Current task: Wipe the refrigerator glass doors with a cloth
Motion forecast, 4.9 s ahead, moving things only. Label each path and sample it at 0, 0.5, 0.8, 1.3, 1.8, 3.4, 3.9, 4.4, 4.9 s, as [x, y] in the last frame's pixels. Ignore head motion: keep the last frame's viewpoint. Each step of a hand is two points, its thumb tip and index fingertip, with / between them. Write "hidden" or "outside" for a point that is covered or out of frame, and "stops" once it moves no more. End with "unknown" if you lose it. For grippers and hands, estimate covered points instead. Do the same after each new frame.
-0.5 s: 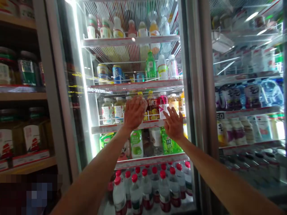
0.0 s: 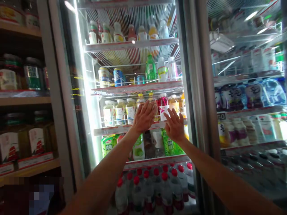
beige patterned cleaning cloth: [151, 107] [155, 112] [121, 101] [140, 102] hidden [180, 112] [184, 120] [186, 123] [188, 127]
left hand: [150, 114]/[153, 106] [156, 119]/[159, 110] [131, 105]/[129, 97] [133, 108]/[128, 99] [135, 120]/[131, 109] [138, 127]/[134, 116] stops
right hand: [166, 123]/[163, 113] [166, 123]/[166, 112] [167, 123]/[166, 112] [135, 109]/[135, 99] unknown

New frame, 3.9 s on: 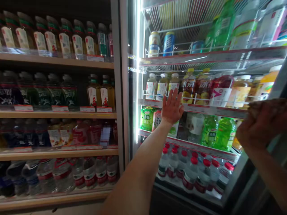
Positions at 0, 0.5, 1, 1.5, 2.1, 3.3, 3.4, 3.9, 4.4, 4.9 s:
beige patterned cleaning cloth: [265, 109] [266, 116] [266, 122] [267, 127] [232, 135] [197, 149] [191, 146] [185, 148] [196, 141] [217, 139]
left hand: [182, 105]/[180, 93] [182, 105]/[180, 93] [182, 105]/[179, 92] [182, 104]/[179, 91] [177, 119]/[180, 107] [172, 133]/[174, 124] [171, 134]/[174, 125] [169, 136]/[173, 127] [167, 138]/[172, 130] [168, 138]/[172, 130]

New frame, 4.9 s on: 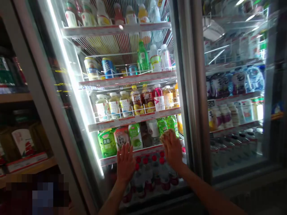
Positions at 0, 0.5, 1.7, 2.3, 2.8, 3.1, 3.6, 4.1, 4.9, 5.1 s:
beige patterned cleaning cloth: [167, 137] [151, 129] [136, 150] [131, 137] [117, 139] [113, 154] [122, 147] [148, 133] [180, 90] [182, 107]
left hand: [133, 156]/[133, 147] [133, 158]/[133, 147] [113, 162]/[111, 151] [110, 159]/[106, 148] [103, 161]/[99, 149] [100, 160]/[96, 149] [103, 145]/[99, 134] [127, 124]/[122, 114] stops
right hand: [167, 146]/[165, 135] [152, 142]/[148, 131] [139, 156]/[130, 148] [133, 147]/[125, 139] [120, 149]/[111, 141] [116, 158]/[105, 153] [126, 151]/[116, 147] [151, 137]/[144, 130] [178, 97]/[178, 86] [179, 110]/[180, 100]

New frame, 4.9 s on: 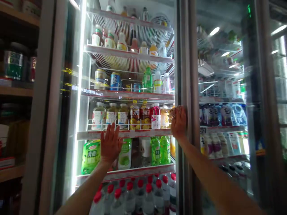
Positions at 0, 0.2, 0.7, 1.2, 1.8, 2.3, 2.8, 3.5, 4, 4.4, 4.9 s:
beige patterned cleaning cloth: [177, 113] [177, 130] [152, 120] [144, 117] [123, 114] [140, 127] [139, 131] [97, 135] [125, 138] [132, 133] [136, 132]
left hand: [122, 137]/[119, 126] [122, 137]/[119, 126] [122, 138]/[119, 126] [127, 136]/[127, 125] [126, 113]/[124, 103] [140, 128]/[143, 119] [137, 134]/[142, 125] [104, 138]/[104, 127] [124, 142]/[128, 132] [130, 136]/[133, 126] [136, 135]/[138, 125]
right hand: [175, 119]/[176, 110] [174, 132]/[176, 122] [155, 126]/[152, 116] [146, 123]/[144, 113] [160, 117]/[162, 108] [163, 118]/[164, 109] [164, 118]/[164, 109] [164, 119]/[165, 110] stops

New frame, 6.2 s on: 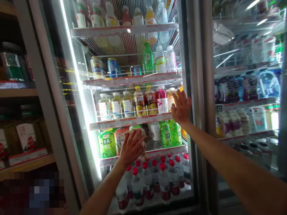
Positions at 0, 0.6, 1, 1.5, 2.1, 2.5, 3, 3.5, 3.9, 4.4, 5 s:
beige patterned cleaning cloth: [139, 141] [149, 126] [122, 113] [106, 99] [106, 102] [122, 116] [137, 139] [139, 145] [94, 144] [105, 135] [111, 117]
left hand: [138, 144]/[142, 136] [149, 129]/[152, 121] [129, 116]/[126, 106] [114, 101]/[107, 92] [115, 106]/[110, 97] [128, 120]/[128, 111] [139, 143]/[143, 136] [141, 149]/[145, 140] [101, 146]/[95, 136] [110, 138]/[109, 128] [119, 120]/[117, 110]

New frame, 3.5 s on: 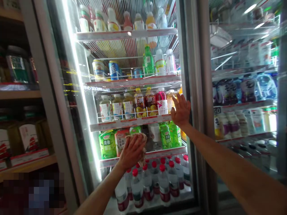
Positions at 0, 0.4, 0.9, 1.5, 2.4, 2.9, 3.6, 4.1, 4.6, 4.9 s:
beige patterned cleaning cloth: [139, 146] [96, 144] [106, 136] [112, 118] [155, 116] [138, 100] [173, 91] [160, 114] [153, 139] [184, 137]
left hand: [141, 150]/[145, 141] [103, 147]/[97, 137] [111, 140]/[110, 129] [121, 121]/[118, 112] [157, 121]/[161, 112] [140, 104]/[141, 93] [135, 112]/[129, 100] [136, 122]/[132, 111] [136, 130]/[135, 119] [137, 134]/[136, 124]
right hand: [172, 108]/[172, 98] [172, 108]/[172, 98] [172, 108]/[172, 98] [172, 107]/[172, 97] [173, 110]/[173, 100] [172, 110]/[172, 101] [170, 95]/[168, 86] [159, 123]/[153, 116] [154, 146]/[147, 139] [179, 146]/[180, 135]

